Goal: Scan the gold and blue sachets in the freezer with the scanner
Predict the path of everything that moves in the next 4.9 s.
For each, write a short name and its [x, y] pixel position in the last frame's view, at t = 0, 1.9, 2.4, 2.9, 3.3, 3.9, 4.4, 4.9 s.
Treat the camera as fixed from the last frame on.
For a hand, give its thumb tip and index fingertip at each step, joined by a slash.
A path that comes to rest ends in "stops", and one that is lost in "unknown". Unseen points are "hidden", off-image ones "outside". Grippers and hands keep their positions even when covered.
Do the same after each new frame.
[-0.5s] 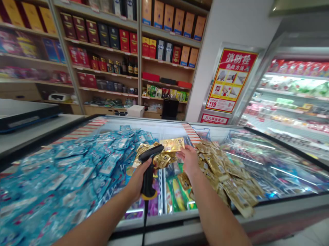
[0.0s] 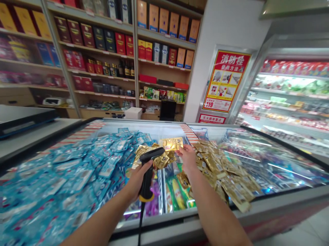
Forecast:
black and yellow barcode scanner: [148, 172] [153, 163] [151, 164] [150, 165] [149, 164] [150, 165] [154, 162] [151, 165]
gold foil sachet: hidden [185, 148] [182, 149] [178, 151] [170, 150] [171, 155] hidden hidden
gold foil sachet: hidden hidden hidden hidden hidden [188, 179] [178, 170] [172, 158]
left hand: [152, 161]/[154, 168] [158, 152]/[160, 159] [157, 154]/[159, 161] [156, 155]/[159, 161] [156, 154]/[160, 156] [155, 155]/[161, 157] [159, 152]/[164, 153] [156, 154]/[161, 157]
right hand: [179, 146]/[182, 146] [185, 153]/[188, 151] unknown

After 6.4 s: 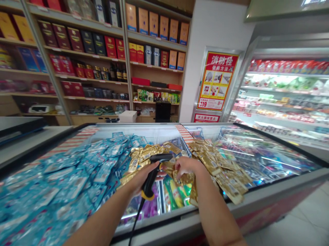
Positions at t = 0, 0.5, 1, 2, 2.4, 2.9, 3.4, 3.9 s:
black and yellow barcode scanner: [153, 174] [150, 171] [149, 170] [150, 167] [150, 180] [144, 194] [145, 200] [142, 200]
gold foil sachet: [184, 176] [174, 146] [174, 145] hidden hidden hidden hidden hidden
gold foil sachet: hidden hidden hidden [202, 182] [194, 178] [184, 161] [174, 165] [172, 167]
left hand: [159, 162]/[164, 164] [155, 159]/[160, 162] [154, 158]/[157, 162] [154, 158]/[158, 160] [156, 168]/[159, 169] [149, 183]/[151, 188] [149, 190]/[155, 189] [147, 189]/[153, 191]
right hand: [178, 181]/[177, 174] [179, 145]/[182, 144] [179, 144]/[182, 143] [204, 188]/[200, 166] [198, 183]/[197, 171] [192, 164]/[192, 164] [183, 172]/[182, 167] [181, 173]/[180, 167]

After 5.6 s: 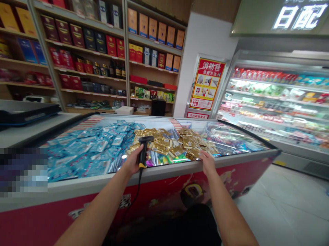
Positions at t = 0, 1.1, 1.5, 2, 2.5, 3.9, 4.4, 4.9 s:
black and yellow barcode scanner: [143, 150] [144, 153] [147, 154] [148, 154] [149, 154] [149, 159] stops
left hand: [144, 146]/[149, 149] [144, 147]/[148, 149] [148, 147]/[152, 150] [150, 148]/[153, 151] [151, 149]/[154, 151] [149, 151]/[153, 156] [149, 151]/[153, 153] [150, 151]/[154, 155]
right hand: [199, 154]/[201, 151] [165, 150]/[171, 141] stops

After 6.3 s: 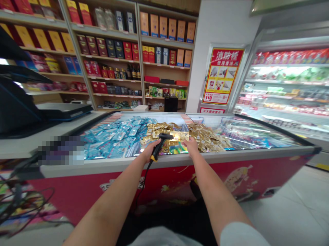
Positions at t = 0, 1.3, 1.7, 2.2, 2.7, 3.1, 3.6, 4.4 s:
gold foil sachet: hidden hidden hidden hidden [202, 137] [180, 139] [180, 138] hidden
right hand: [184, 140]/[185, 138] [180, 142]/[181, 142] [193, 141]/[193, 137] [212, 147]/[217, 146] [200, 137]/[200, 136] [185, 143]/[184, 141] [184, 143]/[183, 140] [196, 143]/[203, 140]

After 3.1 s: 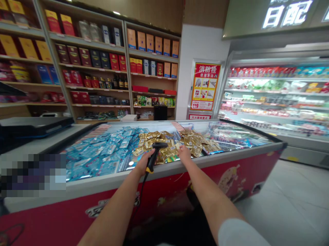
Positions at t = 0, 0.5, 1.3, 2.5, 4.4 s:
right hand: [179, 151]/[178, 148] [178, 151]/[177, 148] [189, 150]/[196, 146] [177, 151]/[178, 150] [182, 147]/[180, 147]

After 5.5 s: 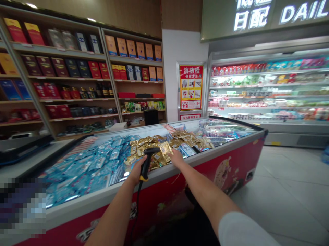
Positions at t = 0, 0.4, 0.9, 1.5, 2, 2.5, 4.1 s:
gold foil sachet: hidden hidden [175, 143] [174, 143] [172, 145] [168, 146] hidden
right hand: [168, 154]/[170, 154] [164, 152]/[165, 153] [175, 143]/[182, 144] [176, 143]/[179, 141] [170, 147]/[172, 144] [167, 149]/[169, 146] unknown

